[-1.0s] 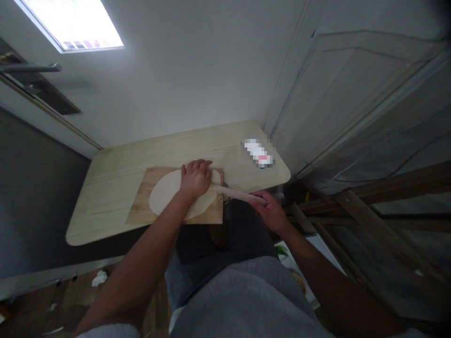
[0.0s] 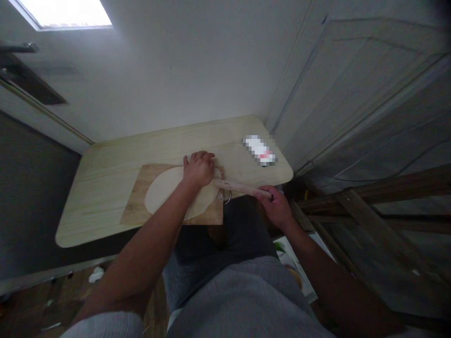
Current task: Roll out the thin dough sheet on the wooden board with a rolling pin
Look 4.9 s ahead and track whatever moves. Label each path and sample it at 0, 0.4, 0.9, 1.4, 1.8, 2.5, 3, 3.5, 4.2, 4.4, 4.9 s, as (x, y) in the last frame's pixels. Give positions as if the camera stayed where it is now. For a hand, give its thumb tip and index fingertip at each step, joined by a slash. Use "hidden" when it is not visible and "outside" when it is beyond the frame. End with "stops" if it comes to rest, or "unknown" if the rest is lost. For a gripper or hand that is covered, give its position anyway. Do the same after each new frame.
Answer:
wooden rolling pin: (238, 187) (238, 186) (238, 183) (239, 182) (239, 181) (237, 178) (237, 176) (237, 174) (237, 174) (236, 175) (240, 181)
left hand: (213, 161)/(215, 157) (213, 158)/(215, 156) (213, 156)/(215, 154) (214, 154)/(214, 154) (214, 152)/(214, 153) (213, 145)/(212, 147) (213, 141)/(213, 143) (214, 140)/(214, 141) (216, 139)/(215, 138) (216, 140)/(215, 141) (216, 150)/(215, 149)
right hand: (256, 192)/(257, 192) (258, 191)/(259, 188) (259, 189)/(260, 187) (261, 187)/(262, 185) (261, 184)/(261, 186) (261, 178)/(261, 184) (261, 175)/(261, 186) (261, 172)/(263, 186) (262, 171)/(263, 186) (261, 174)/(262, 187) (261, 184)/(260, 185)

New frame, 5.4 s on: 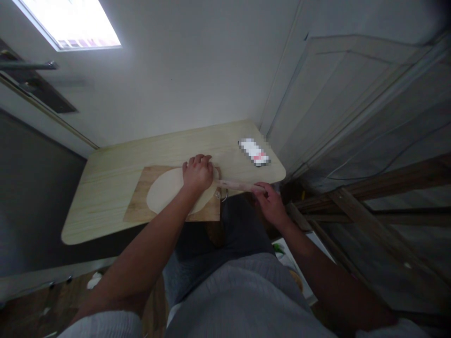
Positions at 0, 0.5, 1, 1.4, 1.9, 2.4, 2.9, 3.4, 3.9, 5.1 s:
wooden rolling pin: (235, 186) (234, 193) (237, 189) (238, 185) (236, 181) (236, 183) (235, 188) (233, 195) (229, 206) (234, 199)
left hand: (210, 164)/(212, 158) (210, 174)/(211, 167) (213, 168)/(214, 160) (216, 161)/(216, 154) (219, 154)/(218, 150) (219, 157)/(219, 153) (217, 164)/(218, 159) (212, 177)/(214, 168) (206, 193)/(207, 183) (171, 201)/(176, 189)
right hand: (255, 190)/(254, 187) (252, 200)/(252, 196) (254, 194)/(254, 194) (256, 186)/(255, 189) (256, 179)/(256, 184) (256, 181)/(255, 189) (253, 188)/(253, 198) (247, 201)/(250, 205) (243, 217)/(246, 216) (249, 214)/(250, 213)

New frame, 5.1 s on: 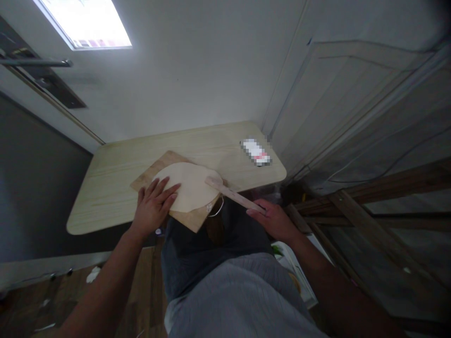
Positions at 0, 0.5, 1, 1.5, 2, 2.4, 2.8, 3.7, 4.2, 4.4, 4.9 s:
wooden rolling pin: (235, 196) (233, 199) (221, 207) (210, 159) (208, 152) (182, 134) (187, 131) (177, 133) (186, 142) (200, 153) (214, 188)
thin oval dough sheet: (187, 186) (186, 190) (187, 191) (188, 191) (187, 190) (177, 189) (166, 198) (181, 178) (179, 178) (176, 179) (176, 187)
wooden cutting board with metal handle: (180, 189) (181, 190) (182, 191) (182, 191) (182, 191) (182, 191) (182, 191) (182, 191) (185, 193) (184, 189) (188, 183)
left hand: (173, 197)/(178, 185) (161, 188)/(155, 179) (160, 181)/(159, 174) (165, 181)/(159, 175) (173, 173)/(174, 172) (160, 176)/(163, 173) (152, 178)/(159, 175) (165, 158)/(166, 151) (159, 167)/(153, 157) (152, 176)/(150, 169) (167, 202)/(156, 195)
right hand: (248, 211)/(249, 211) (246, 213)/(247, 212) (237, 221)/(239, 221) (218, 185)/(223, 185) (212, 176)/(217, 176) (190, 177)/(192, 166) (185, 181)/(187, 179) (192, 157)/(192, 154) (199, 162)/(202, 162) (211, 173)/(214, 174) (222, 202)/(228, 205)

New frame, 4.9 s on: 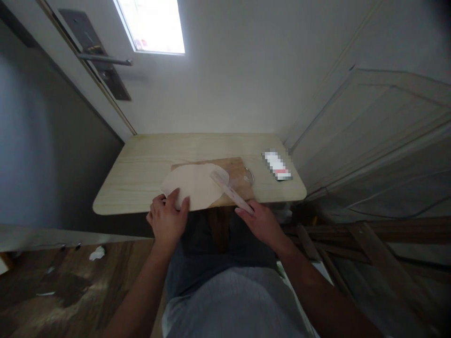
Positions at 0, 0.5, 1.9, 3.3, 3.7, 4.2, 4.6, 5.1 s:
wooden rolling pin: (232, 193) (233, 194) (228, 196) (229, 197) (226, 205) (232, 198) stops
left hand: (186, 199)/(177, 190) (180, 197)/(173, 188) (219, 159)/(218, 155) (215, 161)/(213, 154) (211, 173)/(210, 165) (221, 162)/(219, 156) (222, 158)/(219, 155) (216, 167)/(214, 158)
right hand: (238, 210)/(243, 213) (242, 207)/(246, 208) (242, 206)/(248, 218) (242, 211)/(245, 216) (238, 216)/(242, 222) (247, 205)/(247, 207) (246, 204)/(247, 207) (245, 207)/(246, 212)

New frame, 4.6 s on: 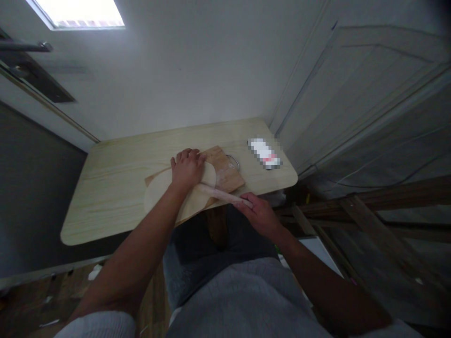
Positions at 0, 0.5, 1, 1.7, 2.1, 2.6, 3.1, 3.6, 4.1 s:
wooden rolling pin: (221, 195) (221, 195) (227, 191) (229, 186) (230, 184) (232, 180) (223, 186) (228, 188) (229, 185)
left hand: (203, 156)/(201, 152) (198, 167)/(196, 157) (207, 158)/(204, 149) (214, 151)/(211, 145) (215, 148)/(211, 144) (217, 139)/(214, 139) (180, 164)/(177, 158) (189, 169)/(189, 162) (200, 161)/(199, 154)
right hand: (237, 203)/(239, 204) (236, 207)/(239, 210) (241, 200)/(241, 201) (244, 193)/(243, 196) (246, 194)/(247, 194) (249, 190)/(249, 190) (248, 195)/(246, 197) (252, 197)/(248, 198) (247, 191)/(246, 192)

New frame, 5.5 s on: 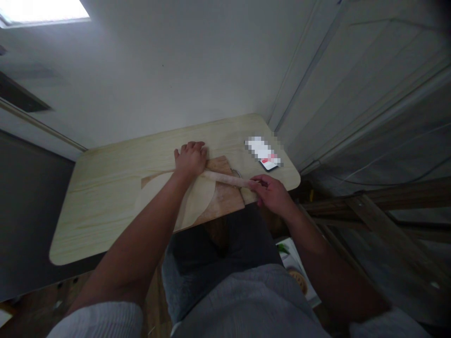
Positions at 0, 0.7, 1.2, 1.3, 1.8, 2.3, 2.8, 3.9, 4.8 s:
wooden rolling pin: (230, 179) (230, 176) (229, 178) (230, 178) (229, 181) (227, 184) (226, 190) (230, 187) (233, 180)
left hand: (205, 149)/(205, 145) (206, 143)/(205, 144) (206, 144)/(204, 145) (206, 144)/(204, 145) (203, 151)/(203, 151) (201, 154)/(202, 154) (197, 163)/(198, 159) (200, 160)/(201, 154) (207, 148)/(207, 146)
right hand: (249, 183)/(249, 183) (251, 176)/(251, 183) (249, 180)/(250, 186) (249, 181)/(251, 187) (248, 190)/(251, 189) (247, 195)/(251, 190) (245, 202)/(248, 200) (248, 195)/(250, 190) (251, 188)/(252, 183)

